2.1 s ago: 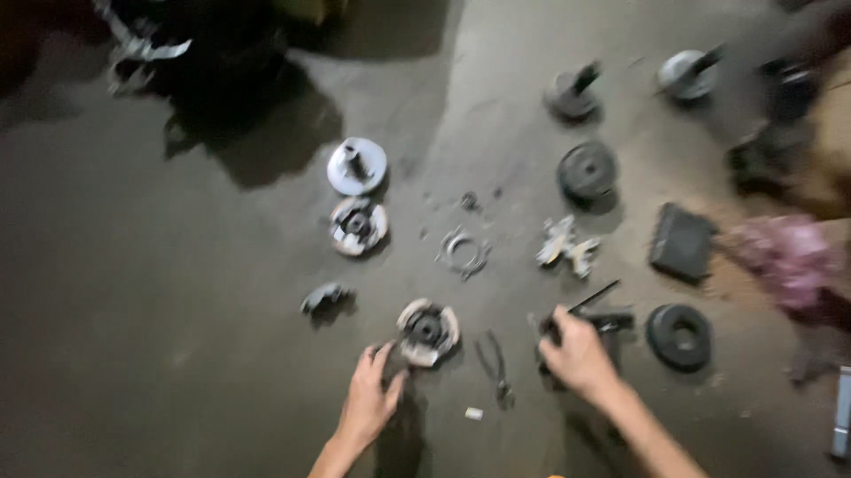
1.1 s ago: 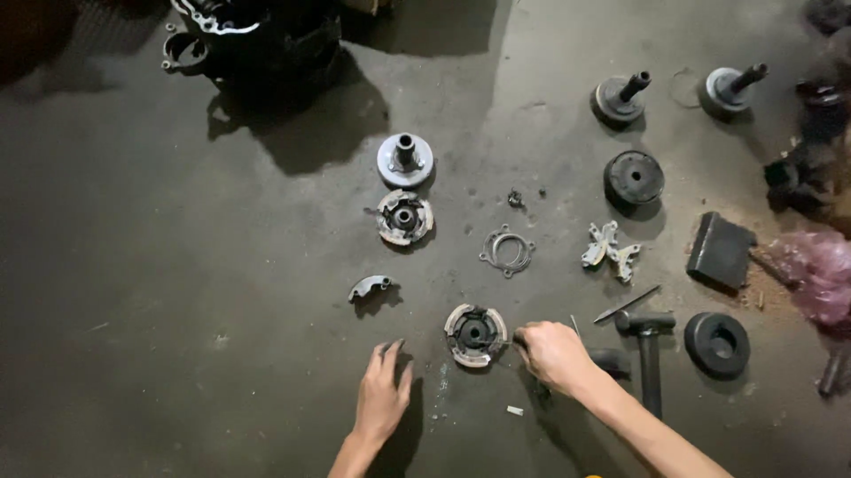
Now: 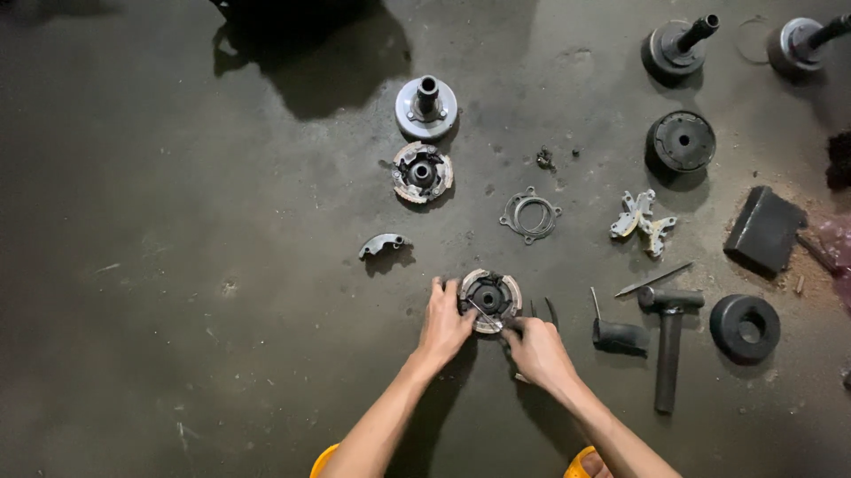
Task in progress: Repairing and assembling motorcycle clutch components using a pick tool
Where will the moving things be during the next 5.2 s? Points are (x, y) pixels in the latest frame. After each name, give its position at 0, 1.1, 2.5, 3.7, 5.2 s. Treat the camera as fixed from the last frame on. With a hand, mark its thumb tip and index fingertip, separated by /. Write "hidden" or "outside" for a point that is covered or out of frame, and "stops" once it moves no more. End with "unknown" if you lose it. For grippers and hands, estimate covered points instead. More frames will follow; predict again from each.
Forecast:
long thin hooked pick: (489, 317) hidden hidden hidden (518, 294)
left hand: (474, 314)/(462, 286) (471, 305)/(461, 295) (467, 329)/(448, 300) (475, 310)/(464, 294) (482, 319)/(463, 280)
right hand: (508, 335)/(506, 337) (481, 298)/(489, 304) (511, 312)/(522, 308) (498, 310)/(502, 319) (525, 313)/(533, 314)

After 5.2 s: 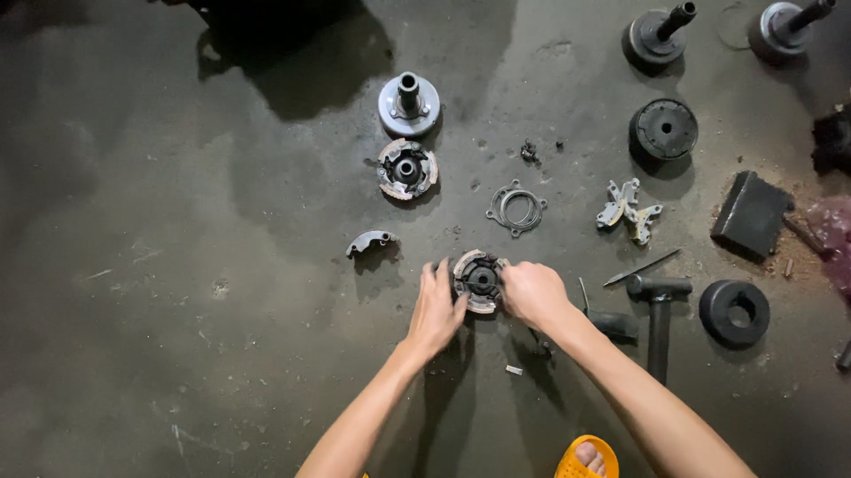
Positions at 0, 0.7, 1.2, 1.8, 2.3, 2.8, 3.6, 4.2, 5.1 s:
three-shoe centrifugal clutch assembly: (481, 281) (480, 283) (480, 281) (475, 302) (472, 292) (473, 272) (470, 273) (468, 277) (464, 280)
long thin hooked pick: (500, 270) (482, 299) (477, 293) (518, 280) (555, 268) (584, 282) stops
dark metal pliers: (543, 341) (543, 341) (543, 341) (543, 341) (543, 341) (564, 328) (507, 286) (510, 285) (503, 281)
left hand: (467, 297)/(447, 259) (464, 295)/(452, 261) (458, 287)/(455, 267) (459, 270)/(453, 264) (452, 285)/(449, 271) (483, 302)/(455, 245) (475, 305)/(458, 246) (480, 305)/(448, 250) (464, 304)/(445, 254)
right hand: (508, 290)/(517, 290) (499, 313)/(496, 313) (495, 313)/(493, 307) (464, 281)/(473, 282) (554, 290)/(559, 268) (547, 331)/(546, 323) (497, 277)/(500, 273) (498, 277)/(494, 280) (491, 278)/(492, 273)

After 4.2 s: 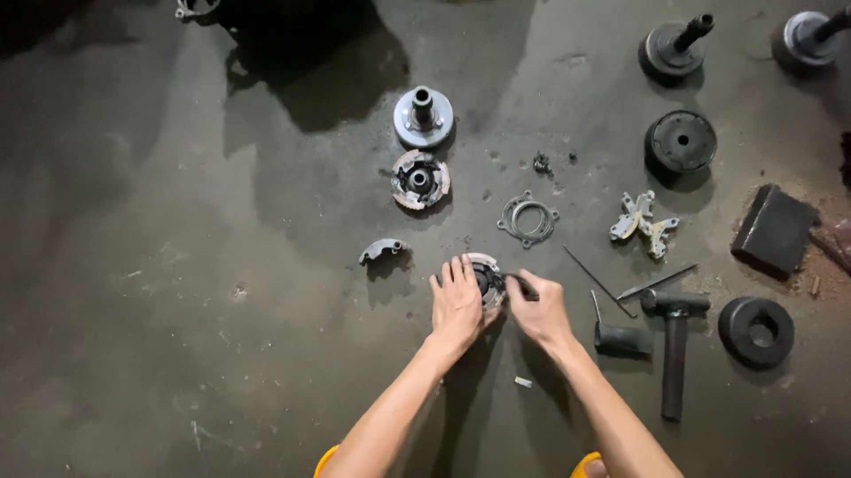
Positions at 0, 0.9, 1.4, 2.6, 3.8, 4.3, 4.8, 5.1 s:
dark metal pliers: (521, 284) (515, 283) (555, 291) (556, 291) (543, 301) (541, 306) (524, 285) (554, 293)
three-eared metal ring plate: (529, 220) (529, 220) (529, 220) (483, 295) (484, 291) stops
left hand: (495, 313)/(463, 258) (479, 313)/(460, 263) (484, 324)/(453, 266) (449, 290)/(448, 282) (464, 294)/(451, 292) stops
right hand: (511, 281)/(507, 285) (505, 282)/(506, 279) (551, 291)/(571, 279) (503, 289)/(509, 292) (534, 322)/(560, 324) (533, 292)/(526, 300) (509, 273)/(509, 287) (538, 291)/(552, 304)

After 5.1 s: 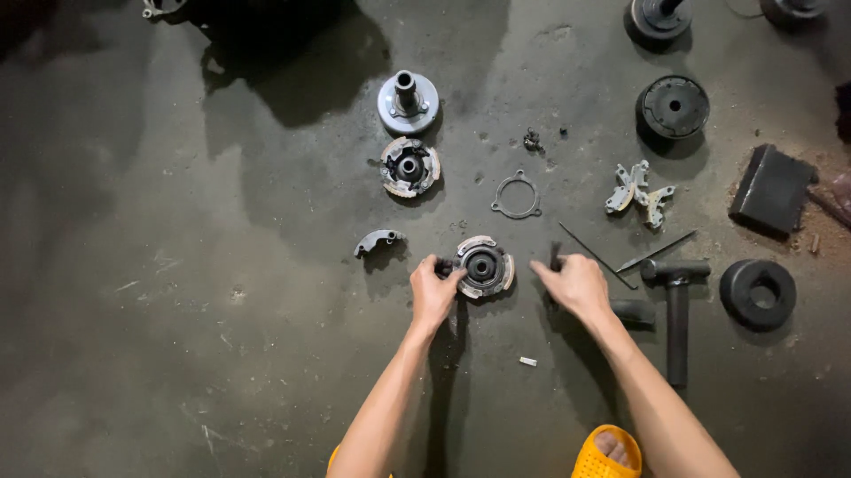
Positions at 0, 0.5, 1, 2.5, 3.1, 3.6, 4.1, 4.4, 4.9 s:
dark metal pliers: (555, 268) (557, 267) (557, 267) (557, 267) (557, 267) (557, 267) (560, 268) (631, 257) (507, 268)
three-eared metal ring plate: (516, 197) (514, 195) (528, 209) (476, 271) (478, 271) (478, 269) (478, 261) stops
left hand: (465, 273)/(451, 271) (467, 272)/(451, 271) (461, 271)/(446, 269) (452, 277)/(442, 270) (459, 275)/(446, 274) (455, 271)/(445, 274) (448, 222)/(447, 214) (457, 221)/(450, 211) (457, 246)/(452, 241)
right hand: (538, 268)/(553, 279) (532, 192)/(545, 185) (550, 215)/(565, 206) (488, 267)/(497, 267) (492, 265)/(504, 271) (497, 261)/(522, 267) (554, 302)/(571, 289) (627, 245)/(628, 248) (495, 273)/(504, 293)

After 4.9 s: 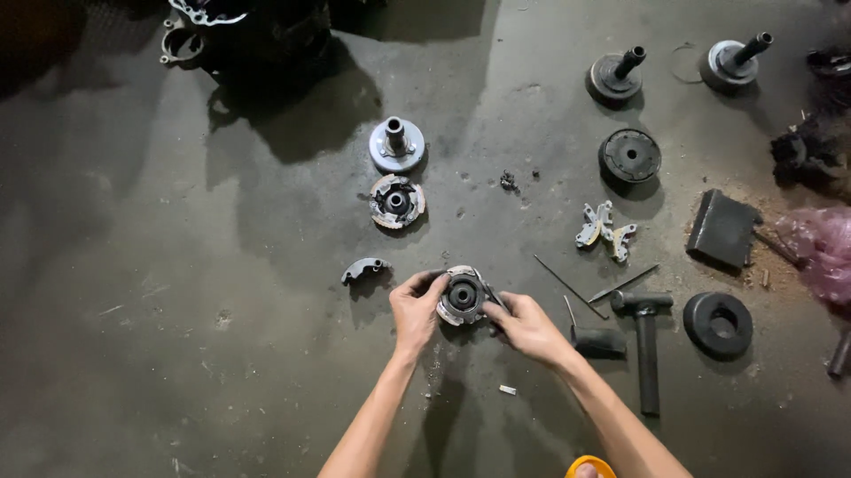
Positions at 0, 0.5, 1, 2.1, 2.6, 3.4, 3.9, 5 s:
three-shoe centrifugal clutch assembly: (461, 295) (461, 295) (461, 295) (472, 292) (470, 297) (484, 292) stops
dark metal pliers: (495, 299) (471, 296) (471, 290) (510, 353) (500, 343) (508, 340) (506, 338) (506, 351)
three-eared metal ring plate: (461, 295) (461, 295) (461, 295) (472, 292) (470, 297) (484, 292) stops
left hand: (449, 278)/(444, 274) (456, 286)/(455, 283) (459, 286)/(457, 283) (467, 310)/(471, 309) (477, 309)/(465, 311) (428, 277)/(424, 270) (466, 293)/(467, 288) (485, 318)/(489, 309)
right hand: (484, 304)/(491, 324) (466, 305)/(480, 325) (473, 298)/(480, 326) (511, 368)/(516, 390) (498, 355)/(500, 371) (506, 353)/(506, 365) (504, 351)/(505, 361) (507, 369)/(516, 368)

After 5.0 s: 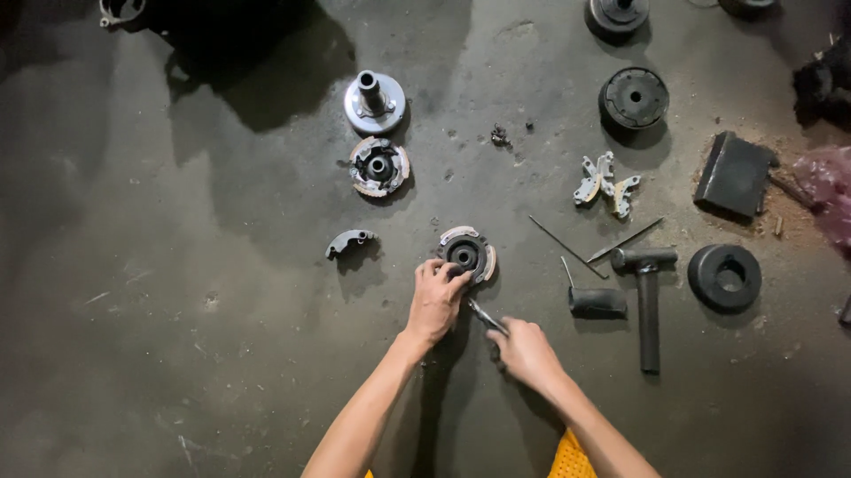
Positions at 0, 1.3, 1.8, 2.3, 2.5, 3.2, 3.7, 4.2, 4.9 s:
dark metal pliers: (488, 320) (494, 279) (492, 287) (496, 292) (497, 288) (534, 315) (507, 316) (446, 259) (445, 258)
left hand: (466, 285)/(471, 276) (460, 286)/(470, 280) (459, 287)/(468, 281) (460, 290)/(469, 281) (460, 289)/(470, 282) (416, 215)/(421, 203) (423, 202)/(423, 195) (430, 250)/(422, 231) (435, 251)/(433, 248)
right hand: (490, 337)/(500, 334) (489, 286)/(506, 290) (498, 283)/(508, 287) (501, 293)/(518, 303) (503, 285)/(518, 297) (521, 326)/(513, 322) (503, 331)/(498, 335) (451, 271)/(458, 298) (450, 272)/(455, 294)

